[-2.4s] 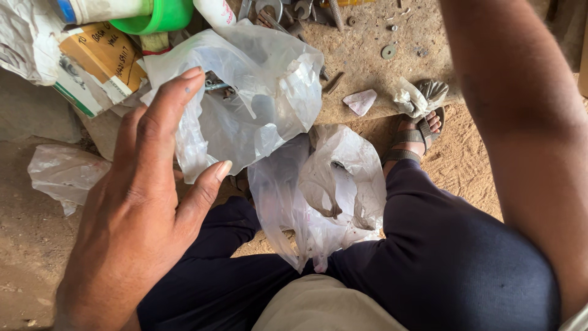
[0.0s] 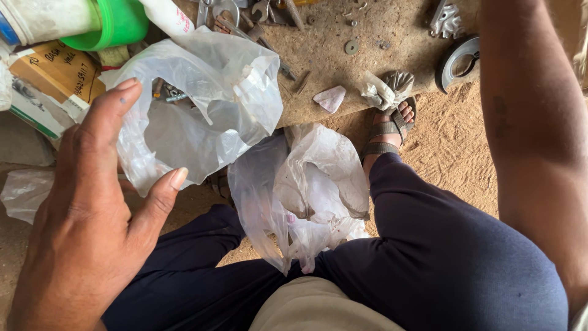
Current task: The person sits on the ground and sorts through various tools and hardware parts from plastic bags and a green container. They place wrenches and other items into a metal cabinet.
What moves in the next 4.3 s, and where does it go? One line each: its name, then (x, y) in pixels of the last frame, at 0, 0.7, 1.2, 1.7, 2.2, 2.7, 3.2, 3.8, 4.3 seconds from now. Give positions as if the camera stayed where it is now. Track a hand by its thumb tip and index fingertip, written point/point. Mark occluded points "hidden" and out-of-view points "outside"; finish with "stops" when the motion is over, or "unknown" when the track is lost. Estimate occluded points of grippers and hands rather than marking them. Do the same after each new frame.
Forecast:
clear plastic bag of bolts: (202, 106) (192, 109) (192, 121) (180, 145) hidden hidden hidden hidden hidden
bluish plastic bag of dark parts: (257, 193) (257, 193) (257, 193) (257, 193) (256, 200) (274, 204) (271, 202) (279, 211) (270, 207)
handful of dark metal parts: hidden hidden (369, 41) (384, 52) (419, 189) (319, 251) (333, 257) (303, 227) (294, 235)
left hand: (183, 177)/(121, 86) (178, 181)/(111, 92) (171, 178)/(99, 96) (166, 190)/(75, 132) (279, 267)/(290, 246) (248, 254)/(240, 248) (236, 255)/(250, 245) (242, 245)/(253, 238) (239, 251)/(257, 237)

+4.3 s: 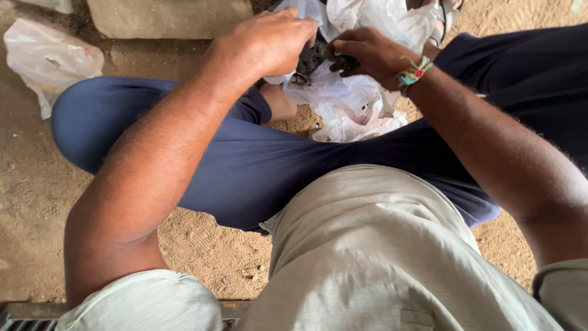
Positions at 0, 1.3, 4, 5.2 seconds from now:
bluish plastic bag of dark parts: (308, 60) (318, 49) (301, 33) (301, 46)
left hand: (285, 53)/(306, 41) (284, 51)/(308, 38) (321, 46)/(336, 46) (290, 44)/(294, 44)
right hand: (335, 42)/(328, 45) (362, 31)/(365, 20) unknown

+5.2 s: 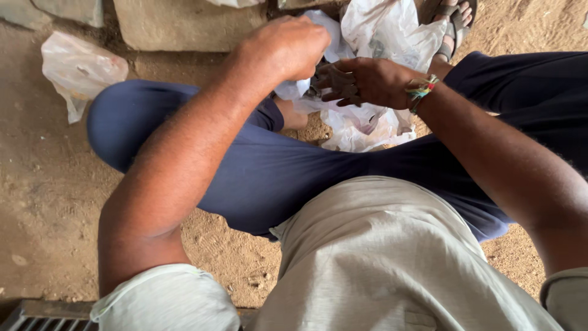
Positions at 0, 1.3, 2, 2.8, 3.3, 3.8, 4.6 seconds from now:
clear plastic bag of bolts: hidden outside outside outside (374, 26) (354, 50) (327, 43)
bluish plastic bag of dark parts: (312, 60) (326, 63) (279, 40) stops
left hand: (301, 58)/(305, 58) (311, 67)/(312, 58) unknown
right hand: (350, 65)/(321, 71) outside outside outside (423, 26)/(419, 10) (367, 59)/(374, 40) (357, 97)/(353, 81)

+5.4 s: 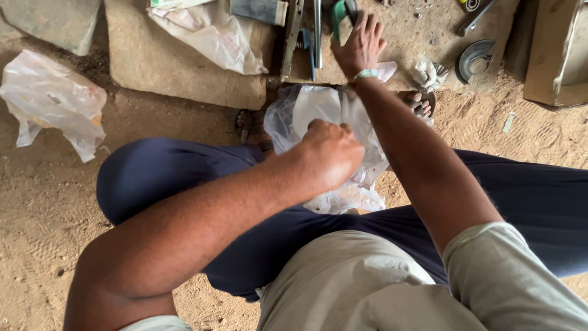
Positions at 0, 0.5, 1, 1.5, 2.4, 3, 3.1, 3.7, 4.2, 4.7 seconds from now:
clear plastic bag of bolts: (326, 118) (327, 106) (329, 103) (328, 98) (322, 115) (352, 131) stops
green-handled tool: (338, 18) (341, 58) stops
left hand: (336, 169)/(332, 161) (336, 181)/(343, 152) (338, 179)/(345, 149) (335, 181)/(342, 146) (343, 148)/(342, 142) (339, 144)/(347, 136) (342, 147)/(348, 137) (342, 151)/(349, 138) (339, 152)/(347, 141) (330, 150)/(350, 140)
right hand: (333, 40)/(364, 9) (343, 63)/(364, 41) outside outside (369, 129)/(361, 116) (388, 147)/(377, 124) (389, 149)/(378, 125) (387, 149)/(380, 123) (388, 148)/(381, 120) (399, 127)/(396, 105)

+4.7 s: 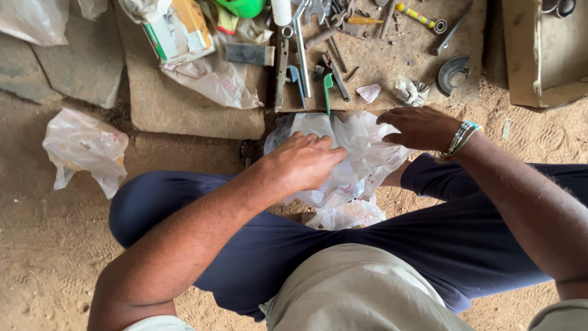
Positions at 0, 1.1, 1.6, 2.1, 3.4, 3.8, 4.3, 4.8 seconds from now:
clear plastic bag of bolts: (338, 147) (310, 140) (295, 131) (328, 159) (337, 154) (340, 153) (334, 156) (334, 159)
green plastic container: (243, 6) hidden (241, 12) (299, 23) (400, 46) (400, 46) (400, 47) (366, 65)
white can with blue lid: hidden hidden hidden outside (516, 36) (456, 60) stops
flat steel blade with hole: hidden hidden hidden hidden (403, 49) (403, 49) (403, 49) (372, 63)
left hand: (317, 167)/(335, 156) (331, 200)/(338, 190) (324, 176)/(324, 158) (307, 144)/(301, 147) (320, 152)/(314, 131) (323, 149)/(317, 130) (322, 148)/(316, 126) (359, 95)/(329, 37)
right hand: (383, 141)/(379, 122) (268, 78)/(267, 42) (252, 14)/(258, 4) (321, 48)/(324, 41) (479, 37)/(529, 22) (425, 74)/(456, 46) (387, 69)/(389, 62) (377, 101)/(368, 93)

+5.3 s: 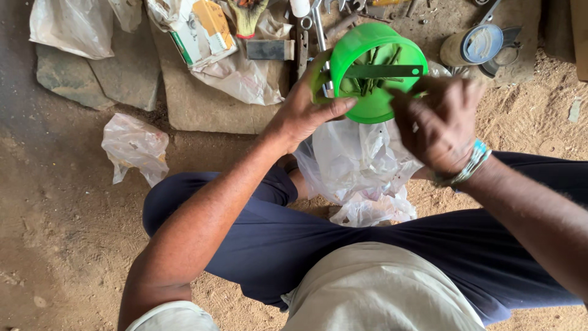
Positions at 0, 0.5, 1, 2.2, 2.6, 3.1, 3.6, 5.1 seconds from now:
green plastic container: (379, 74) (376, 71) (378, 76) (382, 66) (375, 61) (373, 59) (374, 60) (369, 68)
flat steel blade with hole: (384, 71) (389, 82) (504, 54) (452, 61) (461, 54) (433, 47) (449, 39) (379, 71)
left hand: (349, 108)/(333, 49) (360, 101)/(334, 46) (357, 99)/(337, 55) (361, 94)/(344, 42) (359, 92)/(339, 41) (356, 87)/(336, 43) (356, 86)/(335, 44) (348, 79)/(347, 68)
right hand: (391, 109)/(386, 90) (405, 85)/(415, 79) (521, 4)/(496, 29) (479, 23)/(465, 20) (515, 21)/(499, 14) (512, 22)/(489, 20) (541, 26)/(510, 26) (472, 48)/(514, 6)

